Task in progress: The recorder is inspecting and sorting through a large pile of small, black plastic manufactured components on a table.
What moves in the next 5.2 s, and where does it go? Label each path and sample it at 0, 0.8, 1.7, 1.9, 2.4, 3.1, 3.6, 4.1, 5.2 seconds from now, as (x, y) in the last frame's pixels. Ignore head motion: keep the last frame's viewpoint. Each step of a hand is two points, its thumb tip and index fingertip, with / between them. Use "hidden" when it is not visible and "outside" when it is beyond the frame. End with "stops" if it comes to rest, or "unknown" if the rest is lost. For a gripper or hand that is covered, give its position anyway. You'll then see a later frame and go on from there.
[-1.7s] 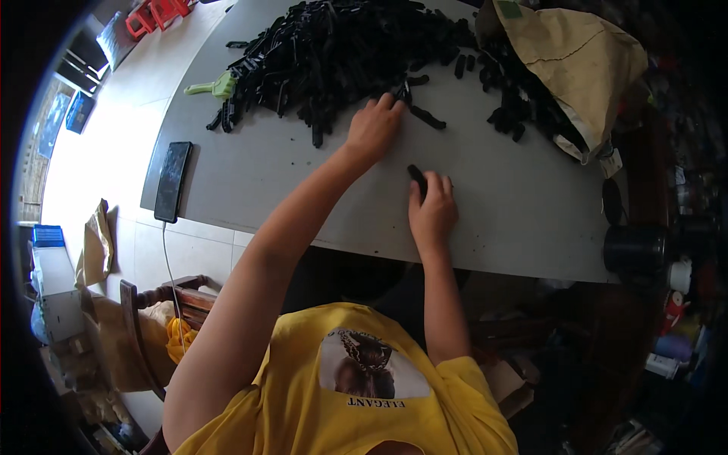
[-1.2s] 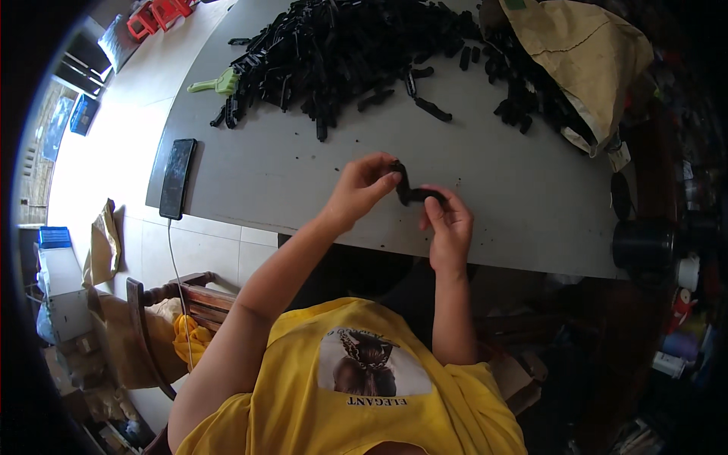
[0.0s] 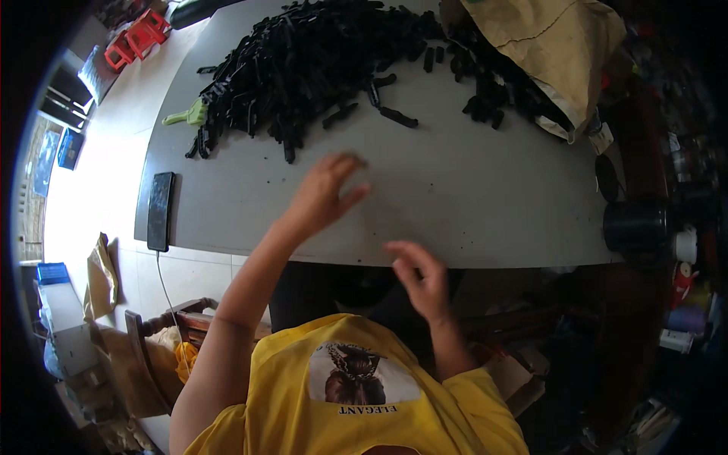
long black plastic clip part: hidden hidden hidden hidden (376, 230) (375, 245) (371, 253) (386, 271) hidden
short black plastic clip part: hidden hidden hidden hidden (383, 249) (389, 268) (383, 281) (386, 285) hidden
long black plastic clip part: hidden hidden hidden hidden (297, 213) (297, 213) (297, 213) (297, 213) (344, 252)
short black plastic clip part: hidden hidden hidden hidden (381, 231) (381, 231) (381, 231) (381, 231) (372, 269)
bunch of black plastic clip parts: hidden (406, 93) (374, 191) (380, 189) stops
left hand: (365, 192)/(365, 166) (395, 115)/(389, 84) (351, 212)/(359, 192) (350, 209)/(363, 191) (372, 253)/(364, 221) (368, 263)/(373, 244) (371, 271)/(371, 250) (374, 297)/(379, 266) (347, 272)/(345, 243)
right hand: (398, 256)/(395, 242) (417, 97)/(429, 78) (388, 206)/(392, 189) (373, 233)/(368, 223) (391, 237)/(394, 228) (398, 268)/(405, 260) (370, 284)/(380, 257) (381, 285)/(404, 246) (362, 268)/(363, 257)

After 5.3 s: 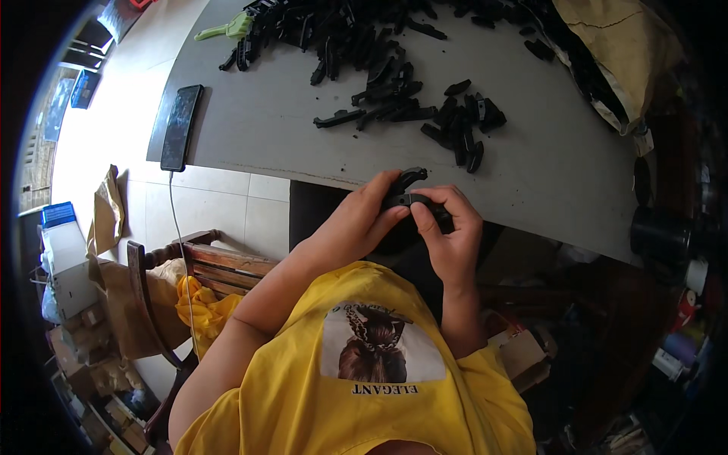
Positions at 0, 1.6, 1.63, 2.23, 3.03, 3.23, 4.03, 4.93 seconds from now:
long black plastic clip part: (339, 118) (421, 175) (422, 176) hidden hidden hidden hidden hidden
long black plastic clip part: hidden (382, 118) (382, 118) (382, 118) (432, 161) (441, 175) hidden hidden
short black plastic clip part: hidden (474, 149) (474, 149) (474, 149) (448, 178) (446, 191) hidden hidden
long black plastic clip part: hidden hidden hidden hidden (377, 122) (377, 122) (379, 122) (440, 172)
short black plastic clip part: hidden hidden hidden hidden (479, 135) (479, 135) (479, 139) (445, 186)
left hand: (399, 207)/(399, 172) (411, 202)/(411, 167) (410, 204)/(411, 168) (402, 187)/(400, 164) (433, 186)/(428, 157) (433, 202)/(434, 169) (375, 132)/(377, 112) (431, 204)/(430, 169)
right hand: (417, 203)/(419, 192) (431, 199)/(433, 186) (429, 200)/(434, 186) (434, 208)/(438, 201) (455, 184)/(455, 171) (452, 197)/(454, 182) (475, 142)/(481, 123) (441, 191)/(456, 175)

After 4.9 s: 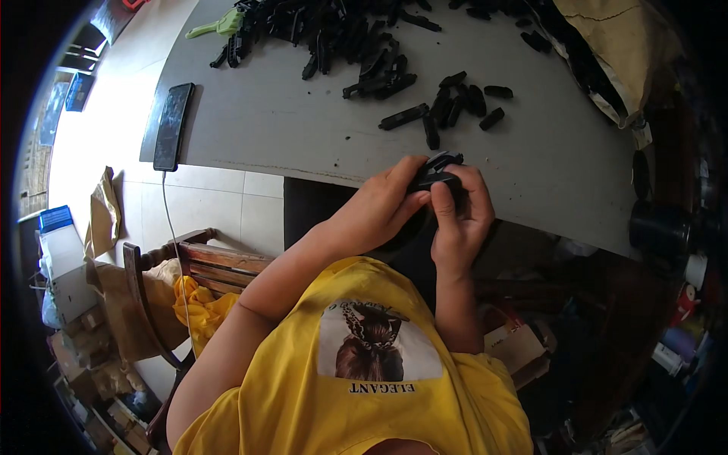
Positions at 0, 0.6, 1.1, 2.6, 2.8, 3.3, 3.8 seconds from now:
long black plastic clip part: (404, 116) (413, 114) (398, 133) (403, 243) (400, 246) hidden hidden
short black plastic clip part: (431, 132) (431, 132) (421, 170) (430, 245) (428, 246) hidden hidden
long black plastic clip part: (364, 88) (364, 88) (364, 88) (364, 88) (364, 88) (350, 88) (351, 121)
short black plastic clip part: (491, 118) (491, 118) (491, 118) (491, 118) (491, 118) (491, 118) (474, 165)
left hand: (426, 198)/(424, 162) (411, 142)/(412, 117) (406, 154)/(392, 130) (392, 260)/(400, 232) (387, 261)/(395, 235) (340, 96)/(338, 80) (326, 99)/(355, 88)
right hand: (435, 185)/(451, 168) (455, 162)/(462, 153) (429, 172)/(432, 157) (409, 260)/(417, 233) (408, 259)/(415, 236) (493, 138)/(495, 124) (473, 173)/(476, 157)

